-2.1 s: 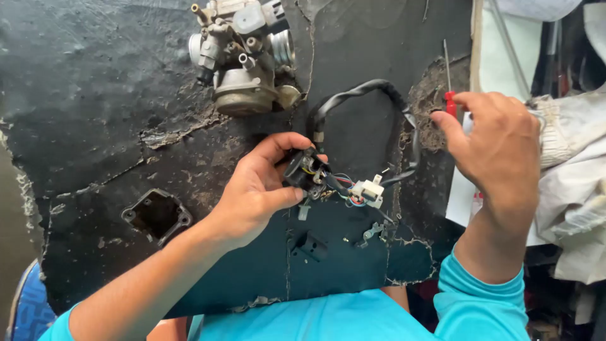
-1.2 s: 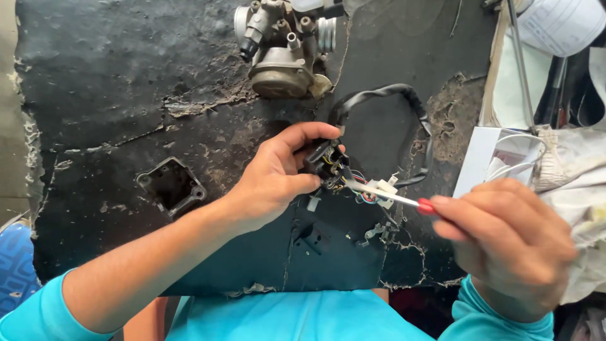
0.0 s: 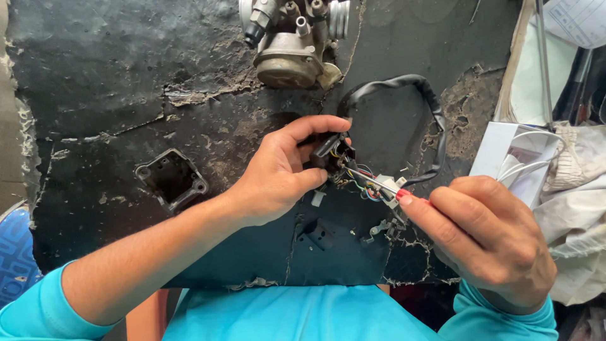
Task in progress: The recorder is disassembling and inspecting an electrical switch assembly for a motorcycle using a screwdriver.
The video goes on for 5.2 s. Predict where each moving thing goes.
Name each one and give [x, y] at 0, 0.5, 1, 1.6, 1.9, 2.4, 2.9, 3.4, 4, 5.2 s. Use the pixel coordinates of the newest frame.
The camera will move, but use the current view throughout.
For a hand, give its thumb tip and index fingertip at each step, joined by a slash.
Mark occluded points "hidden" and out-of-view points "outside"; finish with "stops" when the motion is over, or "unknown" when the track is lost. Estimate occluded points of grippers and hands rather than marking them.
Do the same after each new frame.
red-handled screwdriver: [401, 194] [403, 197] [404, 196] [407, 190] [408, 188] [411, 180] [399, 176] [393, 182] [389, 182] [413, 178]
left hand: [324, 178]/[347, 126] [324, 178]/[347, 124] [325, 177]/[349, 125] [327, 178]/[348, 122] [327, 180]/[347, 122] [329, 182]/[348, 125] [328, 184]/[348, 128] [328, 186]/[349, 133] [328, 185]/[348, 129] [334, 187]/[348, 130]
right hand: [417, 216]/[408, 195] [424, 213]/[416, 194] [403, 206]/[415, 184] [415, 195]/[425, 186] [415, 200]/[431, 192] [424, 196]/[428, 195] [416, 182]/[432, 192] [405, 189]/[409, 184] [403, 193]/[404, 180] [431, 188]/[420, 176]

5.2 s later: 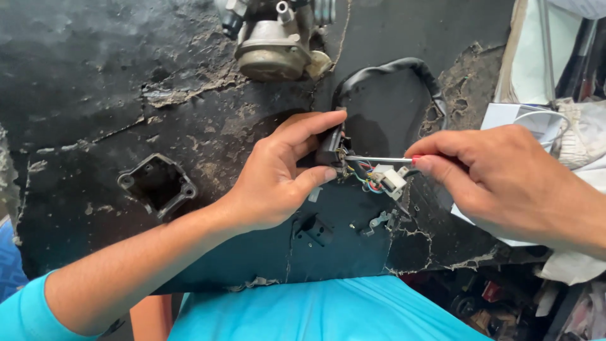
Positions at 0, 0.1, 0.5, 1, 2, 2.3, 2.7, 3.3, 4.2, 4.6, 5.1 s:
red-handled screwdriver: [414, 161] [416, 163] [414, 164] [410, 163] [374, 144] [398, 143] [405, 181] [411, 185] [414, 173] [408, 170] [407, 172]
left hand: [330, 174]/[344, 113] [331, 175]/[341, 112] [330, 175]/[341, 114] [329, 173]/[342, 115] [328, 177]/[354, 126] [327, 176]/[352, 123] [331, 173]/[349, 118] [330, 174]/[350, 120] [331, 174]/[345, 115] stops
right hand: [432, 171]/[421, 159] [424, 186]/[422, 152] [424, 174]/[421, 165] [421, 178]/[420, 164] [402, 128]/[404, 116] [424, 153]/[411, 136] [439, 198]/[417, 180] [422, 191]/[404, 188] [420, 191]/[422, 164] [411, 183]/[411, 170] [412, 186]/[409, 170]

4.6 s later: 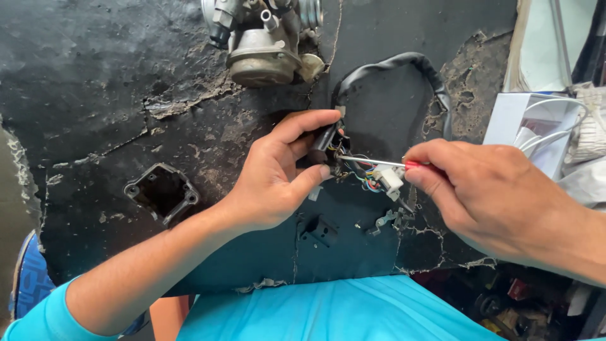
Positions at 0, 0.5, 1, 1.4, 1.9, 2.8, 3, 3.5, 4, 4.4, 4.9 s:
red-handled screwdriver: [409, 166] [408, 168] [394, 166] [404, 172] [459, 209] [369, 191] [389, 172] [385, 145] [390, 139] [430, 125] [474, 172]
black switch assembly with wiring harness: [329, 146] [330, 147] [330, 147] [330, 149] [330, 153] [337, 163] [340, 168] [343, 173] [348, 168] [343, 154] [333, 147]
left hand: [325, 174]/[336, 115] [326, 172]/[337, 116] [326, 174]/[338, 117] [324, 175]/[342, 121] [325, 179]/[334, 122] [324, 187]/[358, 133] [325, 190]/[364, 138] [323, 189]/[376, 145] [337, 184]/[367, 137] [333, 180]/[352, 117] [323, 171]/[336, 111]
right hand: [412, 178]/[413, 165] [413, 182]/[410, 165] [409, 185]/[409, 165] [411, 174]/[391, 161] [400, 194]/[440, 204] [361, 179]/[356, 154] [366, 161]/[372, 157] [364, 164]/[369, 152] [367, 158]/[373, 134] [391, 139]/[410, 136] [454, 150]/[433, 145]

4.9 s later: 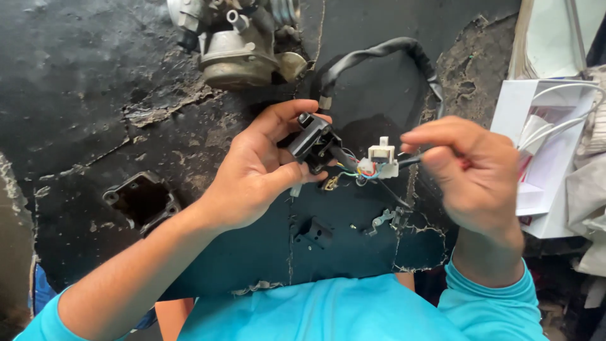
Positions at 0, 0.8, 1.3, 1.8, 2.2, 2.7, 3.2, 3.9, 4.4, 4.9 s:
red-handled screwdriver: [463, 164] [453, 159] [444, 155] [441, 156] [439, 158] [438, 162] [441, 158] [349, 216] [368, 188] [390, 191]
black switch assembly with wiring harness: [315, 143] [315, 140] [315, 140] [317, 134] [322, 130] [323, 130] [322, 124] [324, 133] [325, 126] [318, 132]
hollow black switch housing cover: [142, 202] [142, 202] [142, 202] [142, 202] [142, 202] [142, 202] [142, 202] [142, 202] [264, 221] [302, 191]
left hand: [305, 168]/[316, 105] [307, 159]/[318, 97] [308, 162]/[317, 97] [306, 156]/[306, 88] [303, 152]/[305, 92] [311, 165]/[285, 84] [311, 172]/[298, 156] [176, 226]/[70, 141] [259, 231]/[253, 186] [277, 200]/[289, 168]
right hand: [441, 142]/[421, 136] [399, 177]/[412, 140] [399, 175]/[404, 135] [396, 175]/[403, 137] [396, 169]/[403, 135] [393, 169]/[401, 136] [401, 161]/[411, 134] [339, 185]/[346, 172] [347, 166]/[340, 153] [350, 176]/[348, 168]

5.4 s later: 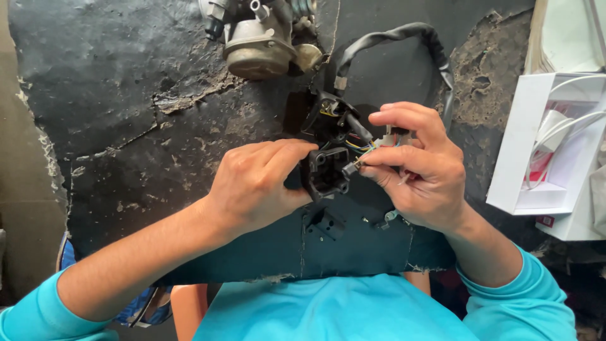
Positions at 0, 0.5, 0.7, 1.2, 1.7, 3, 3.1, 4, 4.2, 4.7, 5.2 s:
red-handled screwdriver: [407, 175] [416, 156] [420, 153] [409, 184] [409, 230] [390, 224] [393, 231] [386, 238] [392, 243] [382, 227] [373, 226]
black switch assembly with wiring harness: [331, 117] [342, 106] [339, 103] [329, 114] stops
hollow black switch housing cover: [327, 171] [324, 196] [321, 199] [308, 189] [311, 191] [312, 194] [316, 196] [323, 194] [321, 189] stops
left hand: [315, 180]/[310, 149] [330, 221]/[308, 165] [330, 224]/[305, 159] [310, 199]/[291, 162] [286, 197]/[296, 164] [295, 200]/[295, 174] [302, 204]/[298, 175] [296, 198]/[306, 182] [302, 188]/[302, 165] stops
right hand: [362, 166]/[366, 158] [376, 146]/[380, 135] [372, 161]/[377, 142] [401, 196]/[407, 161] [414, 256]/[436, 218] [384, 248]/[406, 218] [383, 252]/[410, 220] [386, 249]/[405, 238] [389, 258]/[406, 243] [383, 263]/[400, 213] [374, 266]/[386, 221]

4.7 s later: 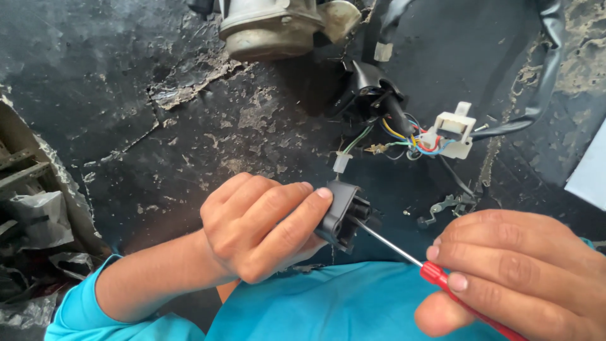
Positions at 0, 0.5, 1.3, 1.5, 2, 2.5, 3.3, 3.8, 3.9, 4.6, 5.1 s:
red-handled screwdriver: [431, 272] [417, 265] [415, 292] [413, 312] [433, 314] [416, 303] [485, 322] [484, 319] [490, 308] [433, 279] [430, 276]
hollow black switch housing cover: [346, 215] [347, 214] [353, 225] [353, 229] [345, 233] [342, 229] [332, 217] [329, 227] [332, 229] [341, 226] [344, 226]
left hand: [324, 204]/[326, 186] [324, 211]/[328, 187] [331, 218]/[325, 201] [330, 215]/[325, 202] [322, 222]/[317, 214] [316, 216]/[317, 217] [337, 211]/[304, 199] [348, 240]/[301, 204] [349, 256]/[304, 206] [355, 261]/[315, 205] [356, 256]/[322, 202]
right hand: [427, 312]/[460, 270] [415, 313]/[437, 270] [411, 306]/[450, 298] [423, 331]/[434, 313] outside/[465, 319] [409, 331]/[451, 302] outside/[521, 333] outside/[527, 334] outside/[520, 325] [412, 304]/[447, 288] [408, 296]/[442, 280]

